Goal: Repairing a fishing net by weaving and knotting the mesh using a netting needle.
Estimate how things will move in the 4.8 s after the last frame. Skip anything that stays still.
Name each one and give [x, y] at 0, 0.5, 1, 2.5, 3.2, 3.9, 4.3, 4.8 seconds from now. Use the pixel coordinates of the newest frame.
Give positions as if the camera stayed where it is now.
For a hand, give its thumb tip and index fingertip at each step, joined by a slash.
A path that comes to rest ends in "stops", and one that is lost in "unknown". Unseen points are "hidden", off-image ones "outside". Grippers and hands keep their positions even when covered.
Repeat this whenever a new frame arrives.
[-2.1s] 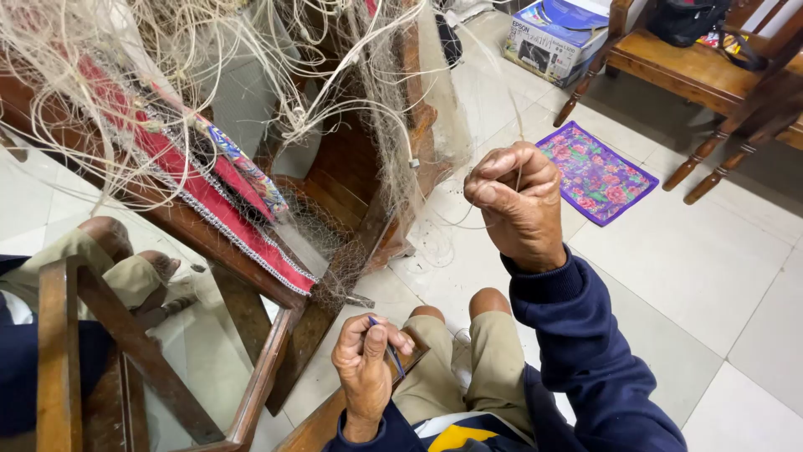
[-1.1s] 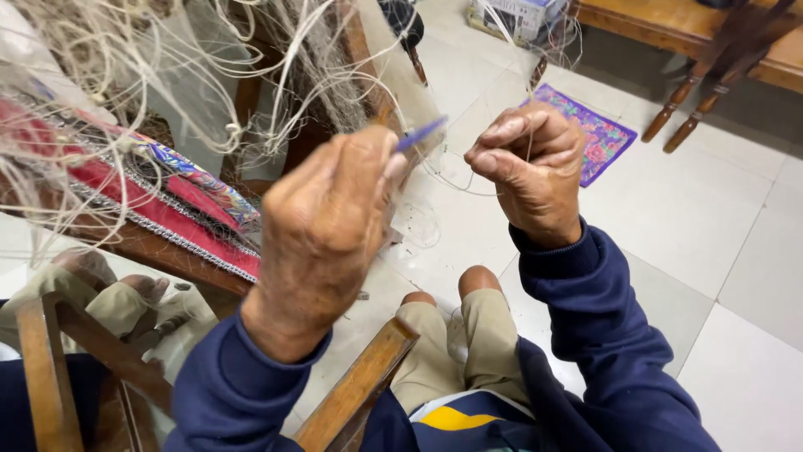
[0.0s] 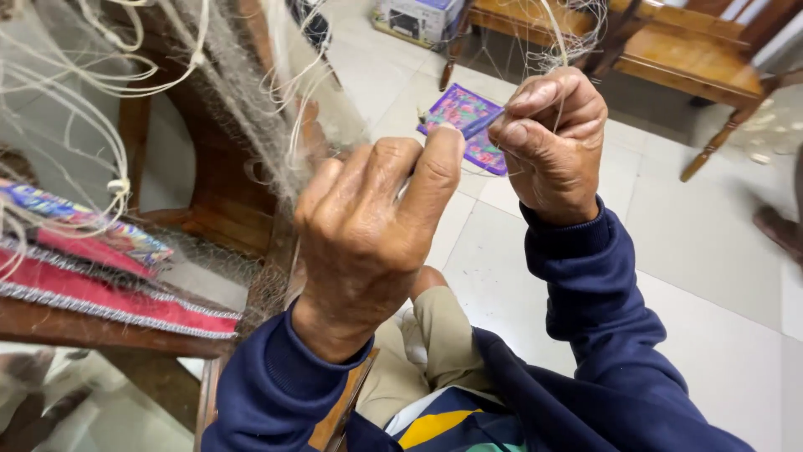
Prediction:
blue netting needle: [470, 131] [454, 121] [465, 108] [403, 149] [393, 153] [392, 159] [391, 160] [396, 171]
white nylon fishing net: [213, 69] [210, 58] [216, 42] [126, 69] [114, 80] [133, 70] [126, 72] [128, 66]
left hand: [439, 152]/[445, 133] [415, 123]/[424, 124] [416, 106]/[425, 117] [374, 118]/[361, 143] [371, 121]/[352, 148] [360, 131]/[376, 123] [395, 165]/[391, 139] [382, 132]/[381, 133]
right hand: [502, 126]/[528, 110] [529, 128]/[562, 113] [499, 137]/[523, 116] [434, 147]/[450, 129] [434, 143]/[438, 127] [412, 150]/[422, 142] [411, 163]/[411, 153] [404, 168]/[410, 157]

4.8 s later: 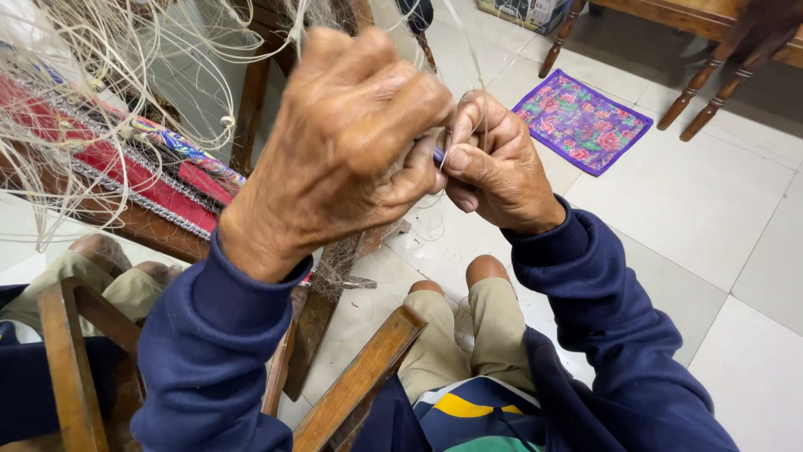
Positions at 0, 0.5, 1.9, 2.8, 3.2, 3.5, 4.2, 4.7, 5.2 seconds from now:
blue netting needle: [438, 156] [398, 96] [424, 260] [394, 331] [389, 304] [364, 307] [400, 306] [406, 297] [394, 289]
white nylon fishing net: [232, 50] [244, 72] [257, 91] [265, 75] [273, 76] [271, 59] [260, 65] [234, 68] [213, 88]
left hand: [424, 118]/[420, 119] [461, 183]/[463, 181] [475, 341]/[476, 336] [407, 333]/[419, 317] [396, 307]/[409, 299] [385, 299]/[392, 288] [420, 293]/[421, 283] [426, 286]/[424, 275] [410, 279]/[409, 270]
right hand: [449, 155]/[460, 144] [456, 139]/[466, 134] [463, 165]/[469, 165] [448, 139]/[459, 134] [442, 138]/[456, 133] [453, 135]/[467, 131] [434, 149]/[452, 134] [423, 145]/[430, 131] [402, 160]/[413, 147]

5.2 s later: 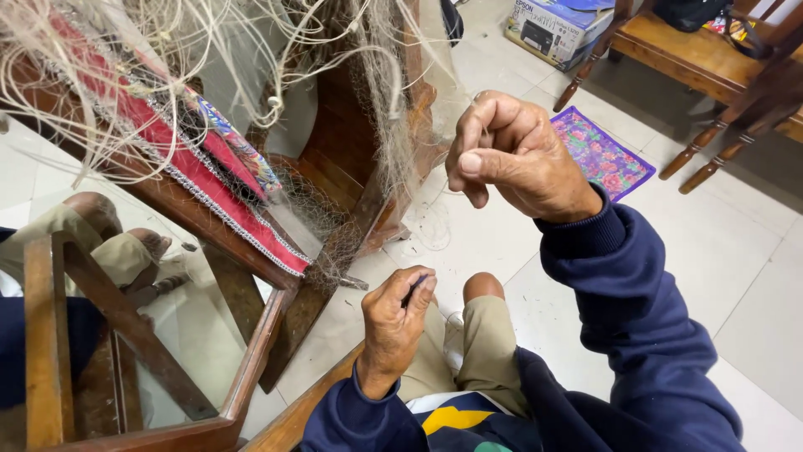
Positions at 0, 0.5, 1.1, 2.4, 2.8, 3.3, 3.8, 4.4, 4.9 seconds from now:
blue netting needle: [413, 289] [435, 299] [439, 301] [442, 321] [401, 341] [324, 307] [266, 277] [412, 178] [573, 110]
white nylon fishing net: [295, 63] [296, 65] [304, 69] [306, 68] [306, 63] [332, 46] [338, 54] [347, 39] [420, 25]
left hand: [430, 281]/[430, 272] [449, 295]/[451, 289] [452, 297]/[454, 291] [456, 322]/[454, 304] [417, 340]/[420, 322] [350, 292]/[338, 282] [296, 269]/[288, 243] [398, 193]/[409, 171] [569, 99]/[590, 93]
right hand: [461, 162]/[470, 152] [459, 159]/[476, 155] [468, 162]/[490, 149] [474, 163]/[466, 147] [480, 158]/[478, 151] [482, 158]/[481, 157] [500, 157]/[496, 161] [519, 161]/[514, 163] [706, 150]/[694, 149]

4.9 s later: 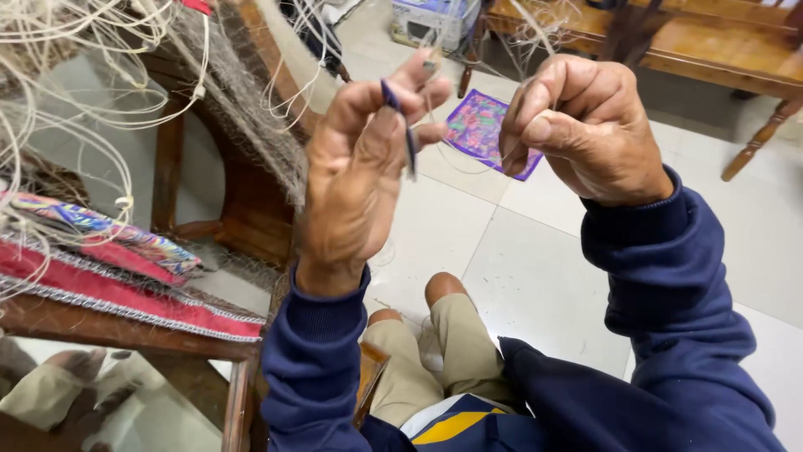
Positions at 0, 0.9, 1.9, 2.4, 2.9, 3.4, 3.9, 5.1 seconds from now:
blue netting needle: [401, 126] [455, 34] [452, 26] [393, 131] [95, 280] outside outside outside
white nylon fishing net: [232, 82] [237, 60] [224, 67] [252, 78] [193, 143] [64, 167] outside outside
left hand: [393, 118]/[411, 106] outside/[469, 0] outside [372, 118]/[388, 108] [48, 284]/[73, 257] outside outside outside
right hand: [531, 126]/[529, 124] [560, 133]/[555, 131] [551, 133]/[549, 131] [554, 107]/[549, 111] [462, 84]/[460, 89] [367, 75]/[370, 82] [203, 223]/[199, 207] [206, 194]/[195, 190]

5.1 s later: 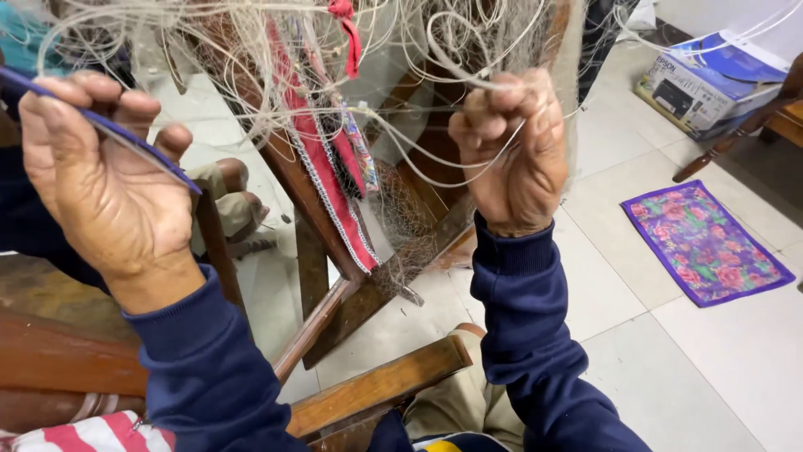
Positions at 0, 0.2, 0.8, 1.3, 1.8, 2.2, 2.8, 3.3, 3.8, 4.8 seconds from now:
blue netting needle: [107, 127] [148, 135] [260, 181] [215, 177] [172, 168] [115, 213] [195, 190] [196, 218] [196, 175] [258, 153]
white nylon fishing net: [326, 69] [357, 80] [405, 73] [368, 83] [334, 68] [322, 67] [348, 58] [374, 46] [374, 58] [426, 48]
left hand: [54, 104]/[76, 94] [103, 111]/[118, 112] [243, 166]/[255, 168] [186, 164]/[201, 153] [139, 155]/[160, 155] [90, 213]/[110, 200] [168, 178]/[184, 179] [158, 222]/[166, 214] [162, 162]/[178, 162] [242, 140]/[252, 140]
right hand: [536, 121]/[525, 115] [537, 129]/[533, 124] [619, 129]/[613, 130] [601, 162]/[600, 161] [541, 138]/[525, 149] [498, 127]/[501, 140] [577, 140]/[583, 138] [591, 137]/[587, 139] [567, 137]/[562, 133] [589, 151]/[585, 150]

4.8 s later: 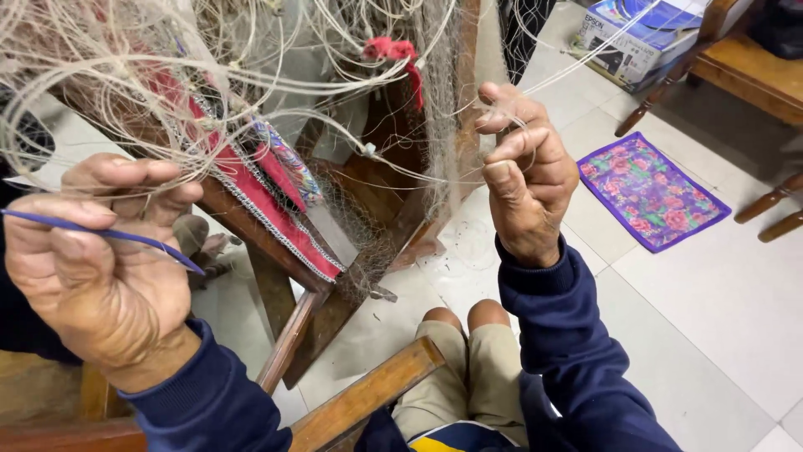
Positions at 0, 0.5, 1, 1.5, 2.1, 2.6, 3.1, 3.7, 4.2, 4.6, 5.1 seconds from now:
blue netting needle: [110, 235] [164, 193] [189, 182] [189, 180] [219, 150] [317, 111] [337, 87] [369, 242] [532, 192] [556, 150] [470, 210]
white nylon fishing net: [289, 82] [310, 60] [332, 57] [348, 61] [384, 69] [457, 106] [456, 92] [440, 79] [435, 74] [448, 61] [388, 87]
left hand: [74, 231]/[104, 217] [133, 183]/[154, 174] [160, 174]/[179, 164] [162, 170]/[179, 161] [206, 134]/[216, 126] [293, 83]/[314, 82] [324, 62]/[331, 57] [348, 233]/[351, 217] [538, 202]/[553, 196] [553, 119]/[580, 121] [465, 192]/[481, 186]
right hand: [497, 167]/[496, 162] [521, 174]/[516, 171] [544, 177]/[543, 168] [557, 182]/[554, 173] [582, 181]/[581, 171] [705, 194]/[700, 182] [699, 198]/[694, 189] [746, 226]/[729, 215] [735, 249]/[716, 227] [730, 246]/[714, 227] [671, 242]/[661, 225]

